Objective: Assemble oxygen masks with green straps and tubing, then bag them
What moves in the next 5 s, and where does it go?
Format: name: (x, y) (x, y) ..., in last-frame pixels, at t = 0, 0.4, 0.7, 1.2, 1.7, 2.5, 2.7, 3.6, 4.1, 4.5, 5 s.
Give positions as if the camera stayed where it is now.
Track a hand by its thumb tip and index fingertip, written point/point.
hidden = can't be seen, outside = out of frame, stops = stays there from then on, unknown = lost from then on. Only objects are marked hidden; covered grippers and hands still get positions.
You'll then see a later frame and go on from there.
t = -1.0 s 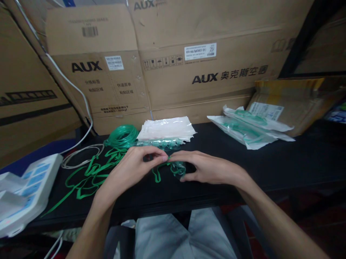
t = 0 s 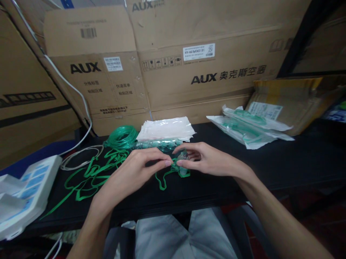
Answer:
clear oxygen mask: (182, 163) (182, 163) (181, 160) (176, 159) (175, 160) (169, 156) (169, 156) (173, 154) (172, 149) stops
green elastic strap: (164, 178) (165, 180) (172, 179) (172, 178) (173, 176) (169, 164) (169, 164) (175, 192) (161, 189) (157, 186) (155, 185)
left hand: (173, 163)/(174, 165) (173, 163)/(176, 158) (177, 167)/(178, 153) (178, 164)/(176, 153) (178, 164)/(176, 153) (170, 159)/(171, 151) (169, 158)/(170, 151) (166, 146)/(167, 142) (162, 146)/(164, 145) (159, 144)/(163, 146) (165, 145)/(169, 142)
right hand: (177, 164)/(173, 158) (175, 165)/(172, 158) (177, 156)/(171, 148) (179, 153)/(179, 153) (174, 156)/(172, 158) (185, 149)/(185, 153) (187, 148)/(187, 152) (174, 164)/(164, 140) (176, 156)/(169, 144) (174, 153)/(168, 146) (169, 150)/(165, 147)

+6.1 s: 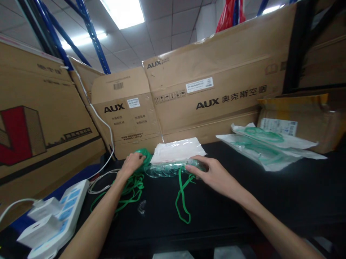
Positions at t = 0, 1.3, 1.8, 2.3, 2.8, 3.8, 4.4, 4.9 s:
clear oxygen mask: (193, 166) (193, 166) (237, 144) (219, 160) (243, 148) (222, 205) (207, 167) (225, 153)
green elastic strap: (182, 197) (183, 197) (216, 168) (203, 182) (229, 167) (221, 222) (197, 182) (217, 179)
coiled green tubing: (141, 158) (120, 136) (169, 171) (187, 229) (189, 213) (194, 211) (187, 198) (184, 196)
left hand: (146, 157)/(144, 160) (121, 121)/(124, 124) (164, 154)/(166, 153) (170, 252)/(185, 212) (178, 247)/(186, 220) (184, 181)/(183, 185) (168, 190)/(172, 193) (177, 204)/(174, 204)
right hand: (186, 167)/(186, 168) (187, 165)/(189, 170) (233, 133)/(229, 136) (209, 153)/(208, 159) (233, 131)/(226, 141) (203, 205)/(214, 218) (194, 173)/(196, 172) (214, 154)/(213, 150)

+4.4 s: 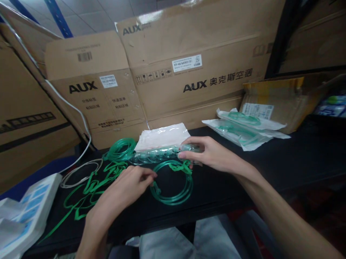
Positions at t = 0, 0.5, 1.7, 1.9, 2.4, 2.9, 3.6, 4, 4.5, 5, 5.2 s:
clear oxygen mask: (191, 151) (210, 135) (181, 170) (178, 168) (179, 163) (179, 166) (179, 166) (178, 167) (179, 165) (176, 162) (176, 161)
green elastic strap: (181, 167) (201, 162) (185, 181) (186, 180) (187, 181) (188, 188) (187, 191) (179, 199) (181, 203) (176, 202) (175, 199)
left hand: (152, 176)/(157, 179) (162, 189)/(158, 189) (169, 176)/(169, 180) (165, 167)/(165, 180) (166, 165)/(163, 178) (165, 166)/(169, 172) (164, 161)/(168, 164) (164, 164)/(166, 172) (163, 162)/(167, 165) (161, 162)/(165, 167) (162, 162)/(165, 171)
right hand: (178, 157)/(180, 156) (199, 137)/(198, 133) (170, 182)/(172, 175) (170, 174)/(171, 167) (170, 171)/(172, 169) (167, 167)/(176, 179) (171, 153)/(177, 173) (169, 161)/(177, 172) (169, 165)/(173, 172) (165, 166)/(163, 163) (168, 167)/(162, 161)

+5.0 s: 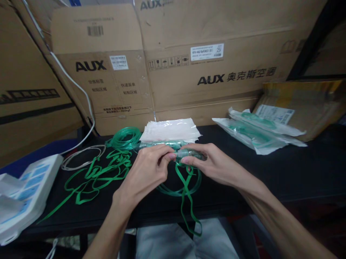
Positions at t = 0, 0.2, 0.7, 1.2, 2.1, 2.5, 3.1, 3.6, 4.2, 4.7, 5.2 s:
clear oxygen mask: (189, 156) (190, 155) (191, 154) (192, 155) (200, 156) (190, 155) (200, 146) (191, 141) (187, 140) (190, 133) (229, 142)
green elastic strap: (188, 199) (187, 195) (201, 187) (194, 193) (229, 194) (220, 183) (218, 195) (218, 179) (202, 175) (201, 169) (250, 177)
coiled green tubing: (178, 178) (178, 178) (177, 179) (179, 177) (179, 173) (165, 172) (183, 178) (184, 182) (179, 186) (183, 181) (228, 185)
left hand: (171, 154)/(175, 160) (173, 154)/(175, 164) (178, 155)/(178, 166) (176, 155)/(182, 160) (192, 192)/(182, 181) (180, 185)/(177, 187) (192, 161)/(187, 158) (172, 168)/(171, 167) (181, 155)/(183, 146) (177, 145)/(178, 137) (203, 128)/(190, 128)
right hand: (179, 158)/(174, 156) (180, 160)/(173, 153) (188, 161)/(178, 147) (185, 159)/(181, 156) (190, 172)/(188, 151) (185, 167)/(183, 142) (192, 156)/(188, 140) (189, 148)/(186, 151) (182, 146)/(176, 146) (188, 139)/(182, 135) (228, 149)/(224, 150)

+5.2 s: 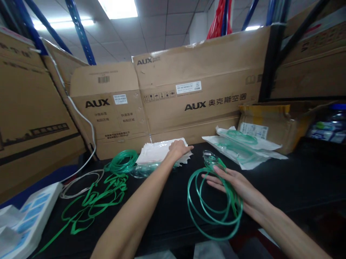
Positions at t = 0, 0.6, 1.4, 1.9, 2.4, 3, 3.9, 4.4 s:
clear oxygen mask: (211, 160) (212, 160) (211, 160) (210, 159) (213, 161) (192, 186) (199, 179) (197, 180)
green elastic strap: (231, 193) (232, 192) (232, 192) (232, 193) (236, 197) (218, 222) (218, 222) (218, 209)
coiled green tubing: (214, 203) (214, 202) (215, 204) (215, 204) (218, 211) (201, 241) (202, 246) (208, 233)
white and clear packaging bag: (162, 151) (162, 151) (160, 150) (159, 150) (169, 146) (176, 161) (186, 158) (185, 165)
right hand: (210, 168)/(209, 168) (212, 166)/(209, 165) (211, 167)/(208, 167) (212, 168)/(207, 165) (215, 169)/(209, 169) (193, 196)/(187, 186) (198, 185)/(195, 176) (208, 194)/(203, 187)

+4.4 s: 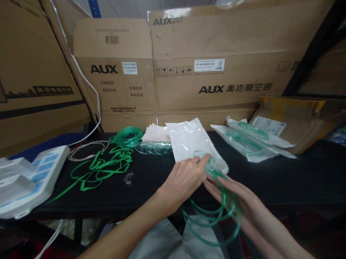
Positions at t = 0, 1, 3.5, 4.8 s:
clear oxygen mask: (205, 163) (214, 157) hidden hidden
green elastic strap: (224, 191) (237, 182) hidden hidden
coiled green tubing: (211, 209) (229, 196) hidden hidden
white and clear packaging bag: (194, 147) (216, 161) hidden (252, 132)
bagged oxygen mask set: (248, 145) (248, 145) (248, 145) (225, 140)
bagged oxygen mask set: (256, 132) (256, 132) hidden (247, 141)
left hand: (201, 171)/(209, 158) (218, 175)/(221, 169) (250, 159)/(244, 166) (219, 143)/(214, 141)
right hand: (217, 176)/(210, 170) (230, 193)/(225, 194) unknown

